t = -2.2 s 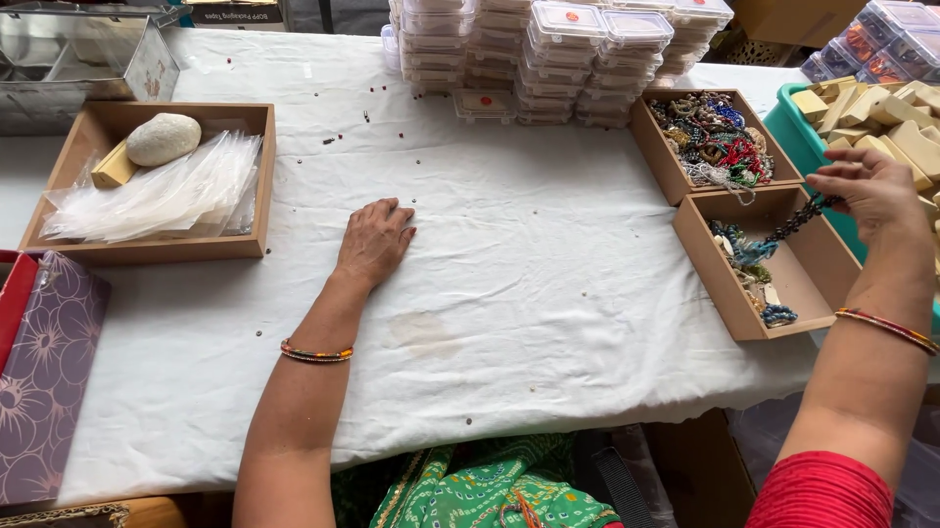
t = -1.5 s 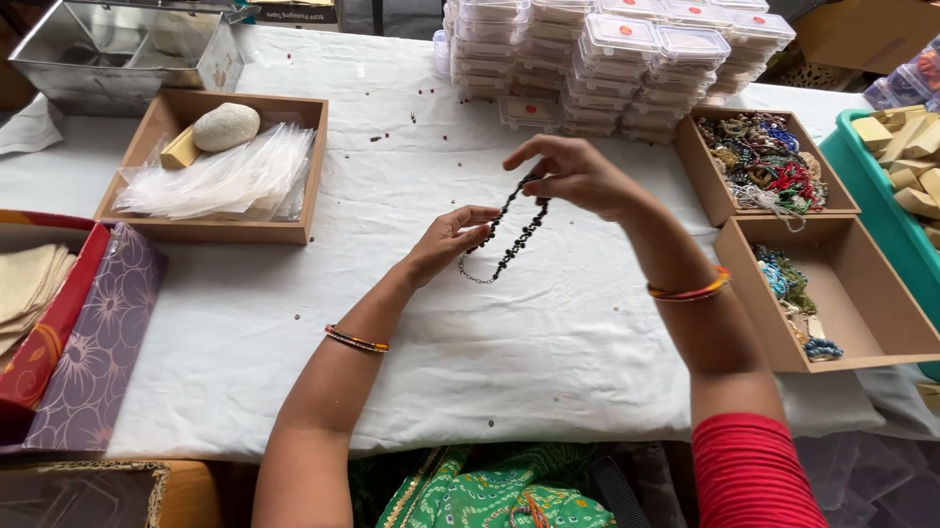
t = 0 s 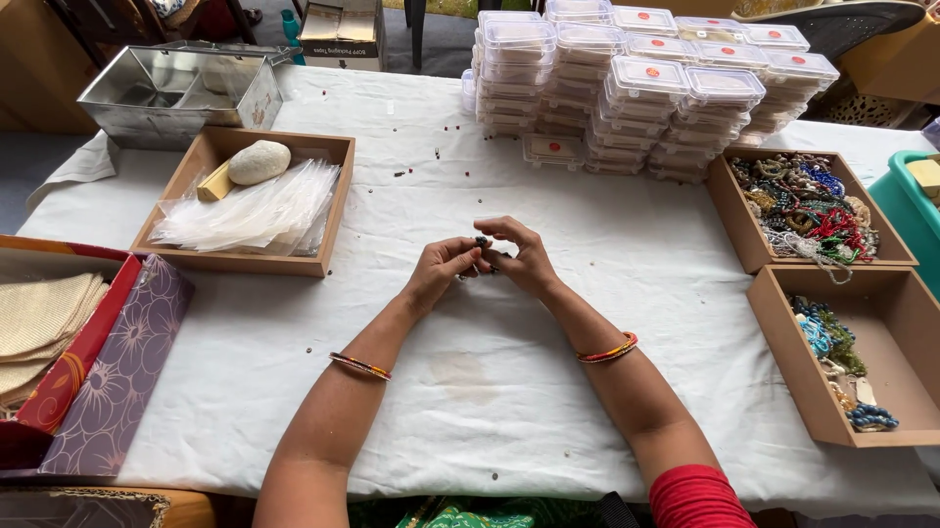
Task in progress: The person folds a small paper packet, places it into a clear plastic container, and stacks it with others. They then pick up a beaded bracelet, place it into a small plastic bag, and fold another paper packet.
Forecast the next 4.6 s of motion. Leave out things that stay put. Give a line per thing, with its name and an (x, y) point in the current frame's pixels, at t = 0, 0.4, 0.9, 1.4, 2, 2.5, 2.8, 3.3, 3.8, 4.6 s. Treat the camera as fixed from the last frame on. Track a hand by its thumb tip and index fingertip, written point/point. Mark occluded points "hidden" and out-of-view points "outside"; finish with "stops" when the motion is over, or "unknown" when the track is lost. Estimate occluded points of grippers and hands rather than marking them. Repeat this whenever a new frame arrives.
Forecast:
left hand: (475, 250)/(485, 246) (478, 253)/(484, 252) (459, 234)/(466, 229) (456, 229)/(467, 228) (463, 236)/(461, 227) (461, 236)/(458, 229) (470, 251)/(472, 244) (474, 244)/(483, 248) (458, 234)/(470, 235) (463, 245)/(463, 224)
right hand: (481, 250)/(480, 226) (502, 232)/(499, 218) (472, 256)/(468, 248) (489, 229)/(487, 232) (469, 244)/(464, 239) (464, 253)/(466, 246) (474, 243)/(479, 235) (492, 231)/(479, 235) (481, 236)/(474, 228) (475, 236)/(473, 233)

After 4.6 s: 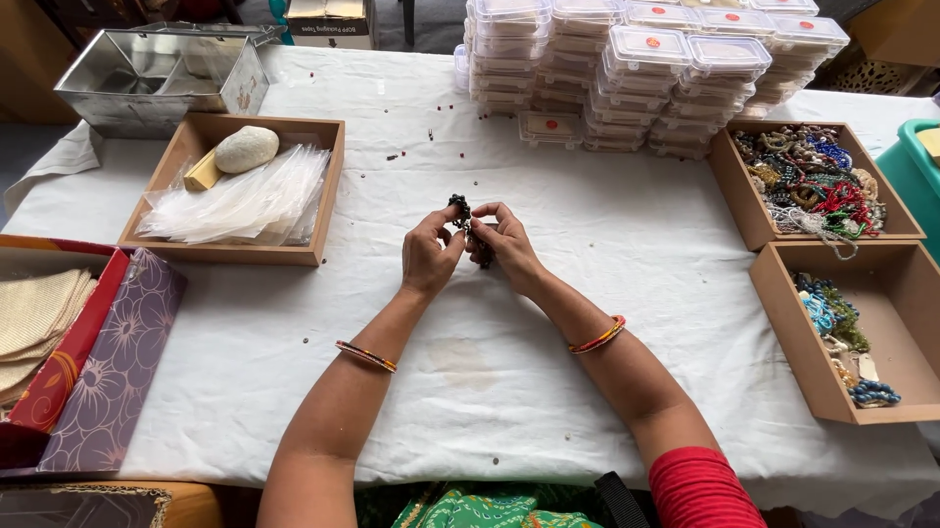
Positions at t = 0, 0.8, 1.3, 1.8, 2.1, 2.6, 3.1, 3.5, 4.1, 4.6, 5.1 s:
left hand: (461, 230)/(461, 209) (462, 240)/(458, 222) (461, 233)/(472, 236) (455, 214)/(469, 230) (457, 218)/(468, 232) (472, 234)/(467, 229) (462, 225)/(465, 219) (462, 225)/(466, 218) (466, 227)/(461, 223) (322, 164)/(314, 152) (222, 171)/(220, 178)

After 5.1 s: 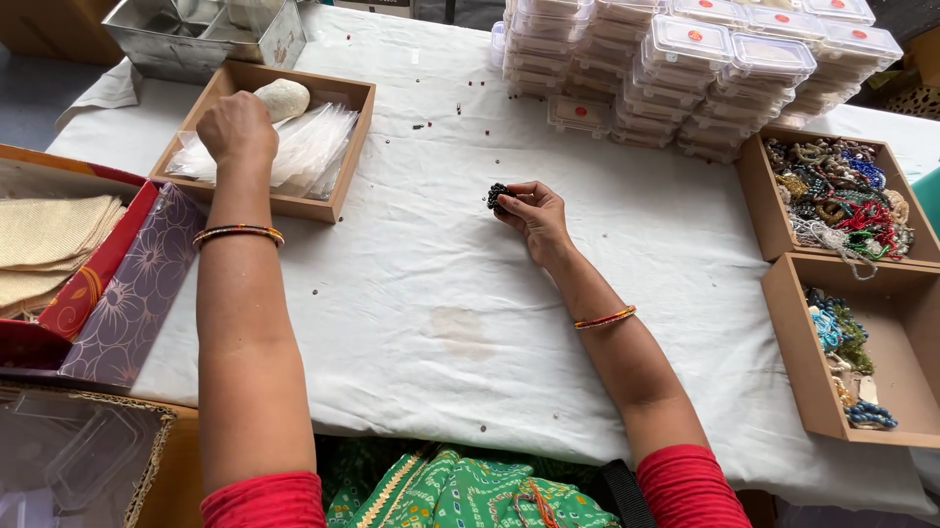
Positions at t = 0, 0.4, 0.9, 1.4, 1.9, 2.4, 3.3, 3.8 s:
dark beaded bracelet: (498, 197) (499, 197) (500, 198) (500, 197) (507, 191) (521, 185) (519, 187) (518, 193)
small clear plastic bag: hidden hidden hidden hidden (417, 106) (478, 205) (480, 229) (482, 224)
left hand: (257, 121)/(254, 128) (265, 128)/(251, 122) (258, 132)/(240, 132) (250, 126)/(247, 120) (400, 98)/(413, 102) (458, 182)/(464, 192) (460, 204)/(454, 202) (482, 256)/(479, 235)
right hand: (503, 196)/(506, 190) (503, 198)/(506, 191) (503, 198)/(507, 190) (503, 198)/(508, 190) (508, 193)/(514, 185) (523, 188)/(531, 179) (519, 191)/(527, 182) (518, 197)/(526, 188)

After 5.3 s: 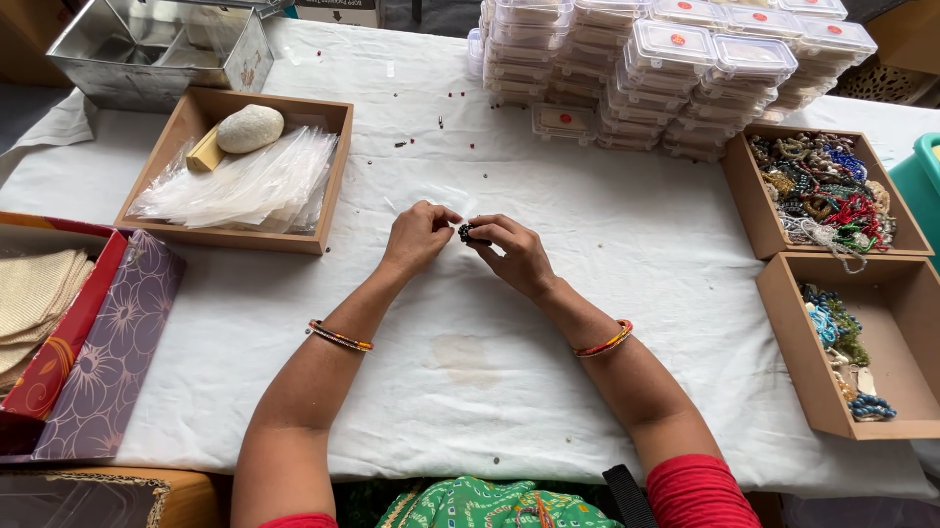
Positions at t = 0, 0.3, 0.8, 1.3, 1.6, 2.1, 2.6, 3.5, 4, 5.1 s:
small clear plastic bag: (457, 223) (462, 199) (459, 201) (442, 209) (461, 210) (467, 214) (463, 237) (465, 241) (486, 225) (488, 200)
left hand: (449, 228)/(457, 225) (456, 223)/(452, 221) (464, 231)/(457, 222) (412, 195)/(422, 195) (454, 226)/(461, 215) (429, 195)/(438, 199) (454, 234)/(470, 226) (455, 220)/(475, 213) (471, 212)/(471, 211) (464, 214)/(475, 207)
right hand: (467, 244)/(468, 233) (468, 240)/(466, 229) (480, 235)/(464, 223) (472, 240)/(469, 236) (477, 237)/(461, 223) (471, 243)/(467, 241) (475, 234)/(472, 225) (463, 264)/(462, 241) (498, 209)/(508, 215) (505, 199)/(508, 198)

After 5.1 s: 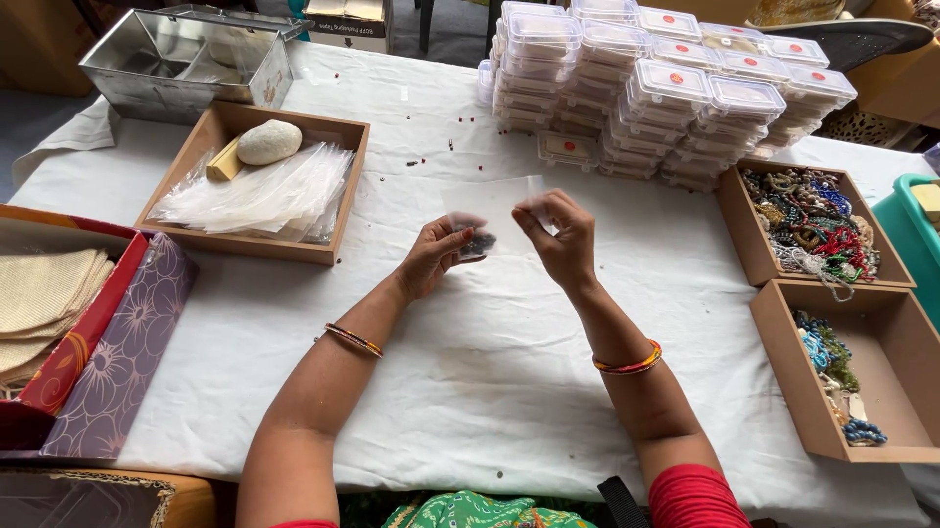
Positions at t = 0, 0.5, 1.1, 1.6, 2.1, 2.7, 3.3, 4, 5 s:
dark beaded bracelet: (476, 243) (475, 242) (462, 235) (457, 240) (457, 227) (488, 244) (491, 272) (478, 264) (490, 247)
small clear plastic bag: (495, 217) (494, 215) (490, 216) (486, 235) (485, 228) (507, 220) (504, 248) (486, 254) (490, 247)
left hand: (472, 230)/(482, 223) (471, 230)/(472, 226) (460, 222)/(462, 214) (453, 228)/(458, 216) (442, 228)/(455, 215) (479, 239)/(481, 242) (493, 259)/(488, 247) (482, 252)/(481, 236) (479, 236)/(481, 238)
right hand: (512, 216)/(515, 215) (515, 210)/(517, 213) (518, 215)/(526, 198) (515, 232)/(520, 223) (530, 232)/(522, 221) (523, 221)/(520, 208) (497, 245)/(496, 235) (486, 264)/(485, 249) (500, 230)/(495, 236)

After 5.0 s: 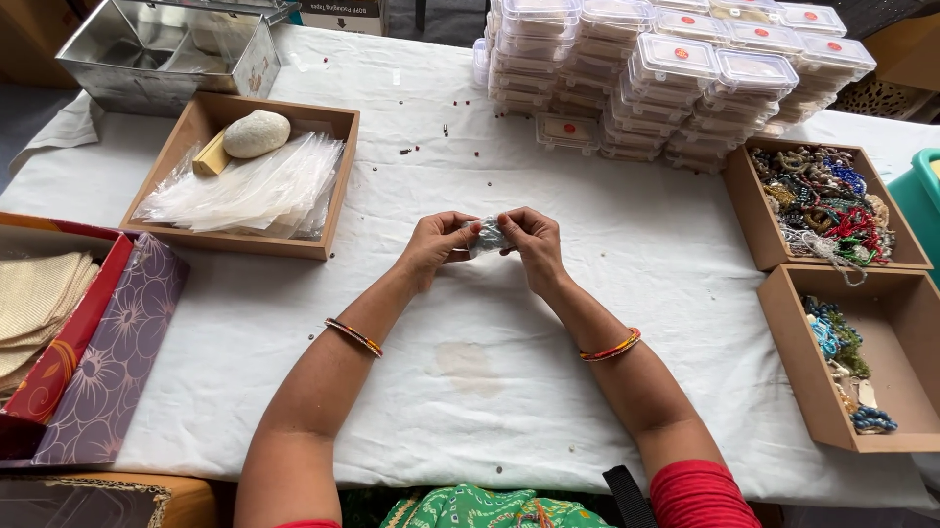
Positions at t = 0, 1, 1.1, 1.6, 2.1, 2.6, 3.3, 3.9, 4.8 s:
dark beaded bracelet: (489, 235) (486, 233) (492, 233) (499, 241) (500, 240) (500, 237) (540, 202) (533, 200) hidden
small clear plastic bag: (489, 235) (485, 232) (491, 233) (498, 240) (498, 239) (498, 235) (538, 197) (532, 197) (518, 225)
cream cloth pouch: (35, 287) (35, 287) (35, 287) (35, 287) (31, 283) (19, 258) (479, 199) (475, 194) (480, 184)
left hand: (478, 224)/(480, 226) (454, 230)/(450, 208) (397, 214)/(387, 182) (69, 292)/outside (45, 304)/(15, 300) outside (460, 198)/(446, 164) (489, 226)/(482, 224) (487, 232)/(502, 211)
right hand: (500, 218)/(494, 223) (488, 229)/(488, 221) (495, 228)/(495, 222) (500, 234)/(502, 228) (500, 234)/(502, 227) (498, 232)/(500, 225) (543, 193)/(548, 190) (534, 198)/(540, 192) (507, 223)/(515, 214)

